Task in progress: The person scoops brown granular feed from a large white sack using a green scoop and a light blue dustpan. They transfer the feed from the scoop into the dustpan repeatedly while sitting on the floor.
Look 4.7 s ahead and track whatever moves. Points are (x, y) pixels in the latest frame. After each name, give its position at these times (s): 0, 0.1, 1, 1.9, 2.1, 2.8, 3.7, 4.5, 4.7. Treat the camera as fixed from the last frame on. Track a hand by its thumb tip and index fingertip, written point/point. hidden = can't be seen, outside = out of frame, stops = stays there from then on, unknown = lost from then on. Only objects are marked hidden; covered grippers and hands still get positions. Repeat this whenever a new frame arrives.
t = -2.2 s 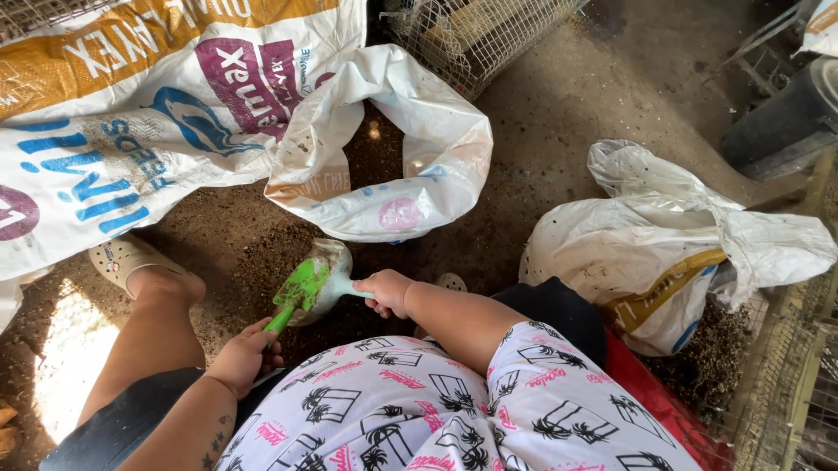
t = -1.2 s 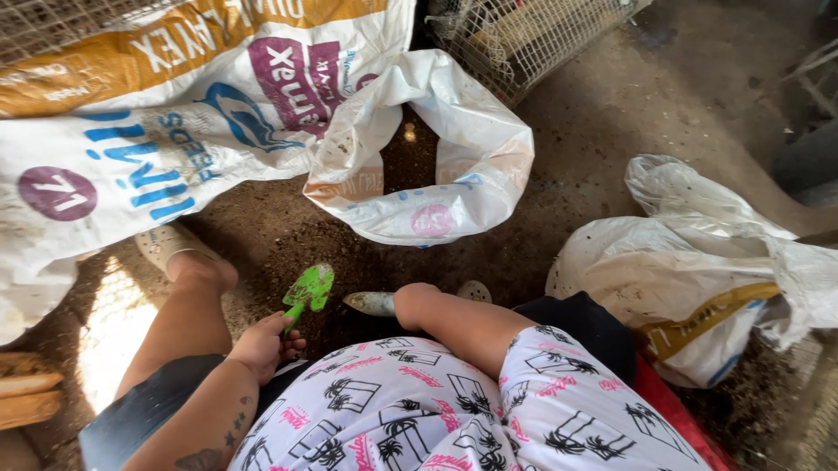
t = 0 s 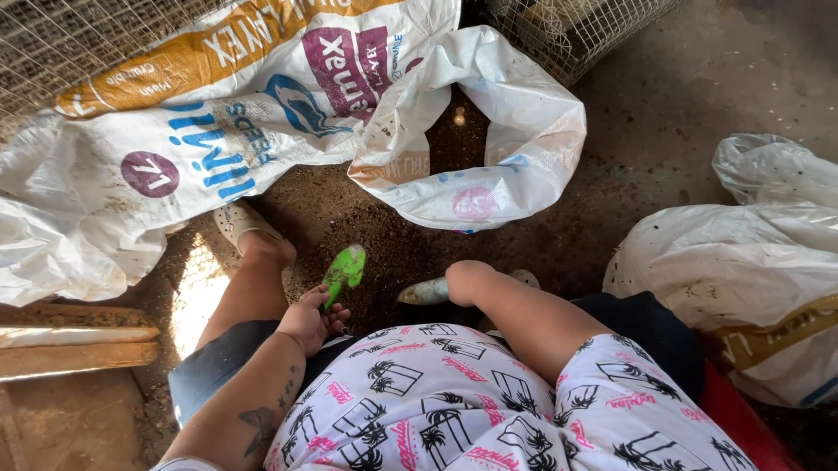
green plastic hand scoop: (342, 272) (341, 269) (304, 256) (320, 259) (321, 262) (321, 266) (289, 255) (263, 263) (272, 266)
light blue dustpan: (424, 292) (414, 283) (369, 258) (373, 250) (391, 254) (411, 262) (362, 266) (311, 196) (309, 199)
left hand: (326, 294)/(326, 289) (328, 293)/(324, 290) (320, 283)/(307, 286) (325, 284)/(316, 283) (331, 285)/(318, 283) (326, 288)/(314, 283) (310, 280)/(304, 272) (290, 288)/(288, 282) (297, 293)/(297, 289)
right hand: (456, 292)/(457, 295) (451, 288)/(452, 293) (398, 261)/(408, 250) (404, 264)/(406, 248) (428, 260)/(434, 247) (431, 262)/(440, 251) (392, 270)/(400, 269) (354, 196)/(339, 181) (354, 203)/(351, 196)

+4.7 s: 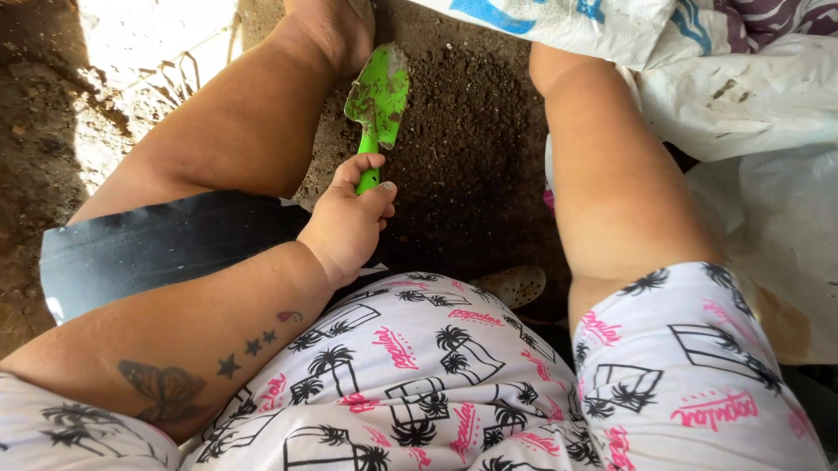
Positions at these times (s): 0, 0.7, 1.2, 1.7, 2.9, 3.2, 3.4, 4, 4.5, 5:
green plastic hand scoop: (376, 107) (373, 99) (381, 100) (387, 106) (395, 115) (392, 121) (395, 120) (397, 122) (398, 121) (399, 133)
light blue dustpan: (473, 27) (453, 32) (468, 46) (524, 51) (535, 59) (532, 74) (505, 112) (510, 106) (464, 156) (485, 171)
left hand: (389, 184)/(383, 165) (389, 182)/(382, 161) (392, 185)/(386, 161) (396, 185)/(390, 164) (401, 187)/(398, 163) (403, 192)/(401, 170) (403, 193)/(401, 171) (404, 197)/(400, 176) (405, 192)/(401, 170) (409, 199)/(405, 176)
right hand: (518, 97)/(517, 76) (487, 92)/(495, 103) (516, 119)/(509, 110) (544, 88)/(547, 97) (552, 128)/(557, 111) (542, 116)/(559, 96) (539, 121)/(551, 128) (536, 127)/(545, 122) (507, 195)/(508, 196) (517, 214)/(513, 208)

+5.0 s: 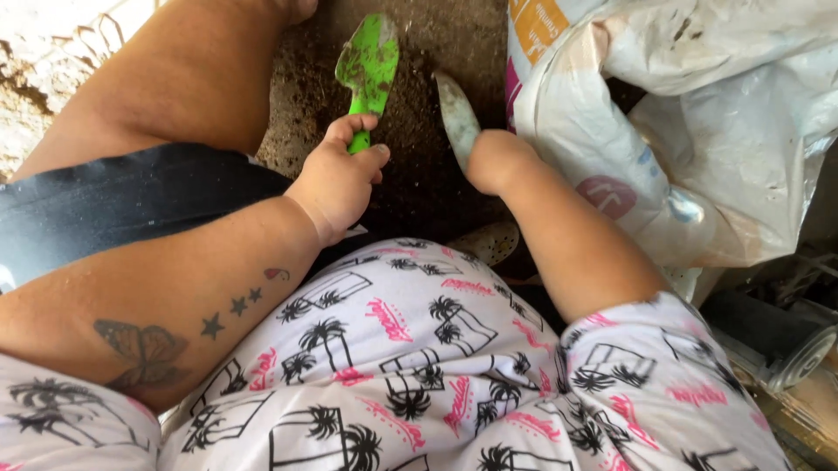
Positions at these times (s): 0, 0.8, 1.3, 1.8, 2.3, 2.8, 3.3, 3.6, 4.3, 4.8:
green plastic hand scoop: (368, 73) (391, 106) (387, 112) (383, 121) (386, 124) (363, 114) (379, 109) (370, 120) (394, 109) (395, 105)
light blue dustpan: (457, 119) (505, 202) (512, 201) (513, 201) (501, 220) (555, 226) (511, 199) (471, 202) (539, 202) (503, 189)
left hand: (384, 145)/(377, 124) (394, 140)/(392, 118) (387, 141)/(384, 122) (387, 139)/(387, 122) (402, 131)/(396, 127) (373, 129)/(373, 109) (378, 133)/(378, 110) (377, 133)/(379, 116) (385, 139)/(385, 116) (387, 142)/(388, 121)
right hand: (493, 160)/(487, 157) (548, 238)/(547, 226) (511, 237)/(511, 237) (526, 230)/(524, 238) (548, 241)/(544, 241) (568, 244)/(568, 244) (504, 223)/(508, 219) (485, 222)/(498, 229) (542, 232)/(536, 234) (509, 225)/(499, 229)

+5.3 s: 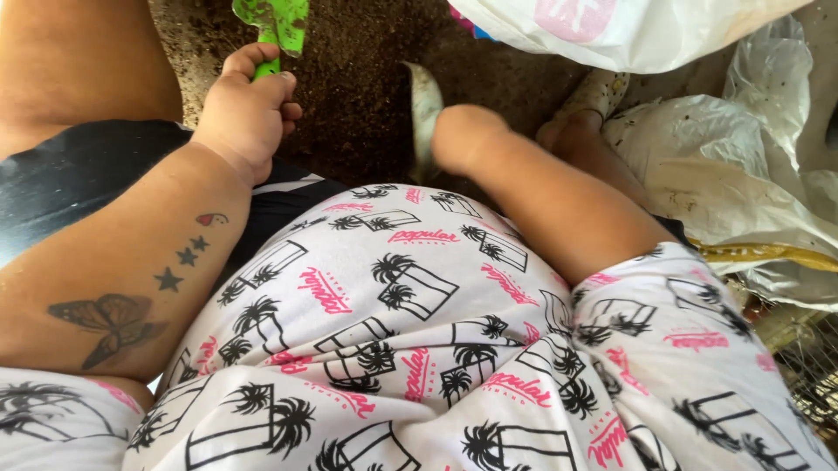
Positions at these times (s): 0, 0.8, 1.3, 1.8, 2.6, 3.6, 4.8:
green plastic hand scoop: (271, 21) (269, 3) (264, 20) (259, 32) (280, 50) (264, 38) hidden
light blue dustpan: (424, 120) (375, 57) (394, 88) (371, 101) (391, 71) (427, 118) (341, 120)
left hand: (284, 78)/(278, 53) (285, 79)/(280, 54) (296, 88)/(285, 64) (277, 93)/(270, 67) (294, 107)/(265, 71) (280, 99)/(284, 71) (261, 80)/(268, 78)
right hand: (450, 148)/(450, 153) (433, 114)/(435, 109) (434, 136)/(441, 129) (431, 134)/(434, 127) (440, 97)/(447, 105) (462, 145)/(474, 146) (387, 127)/(384, 122)

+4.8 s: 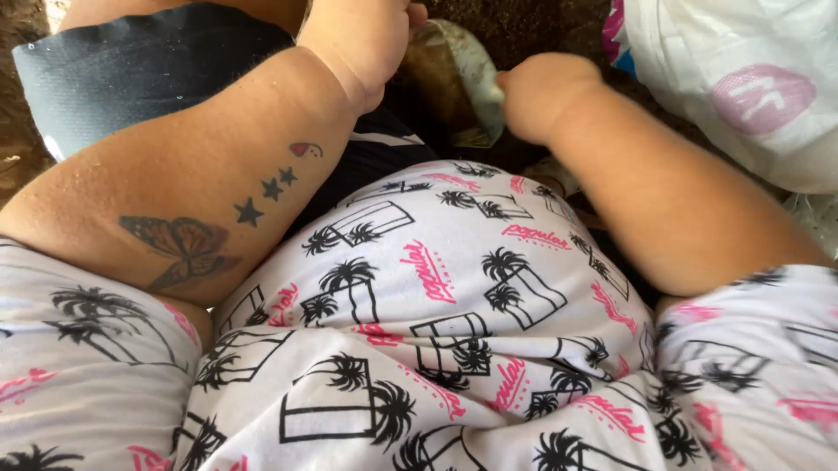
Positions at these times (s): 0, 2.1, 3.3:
light blue dustpan: (454, 84) (441, 33) outside
right hand: (506, 107)/(497, 100) (529, 53)/(493, 22) (539, 44)/(527, 16)

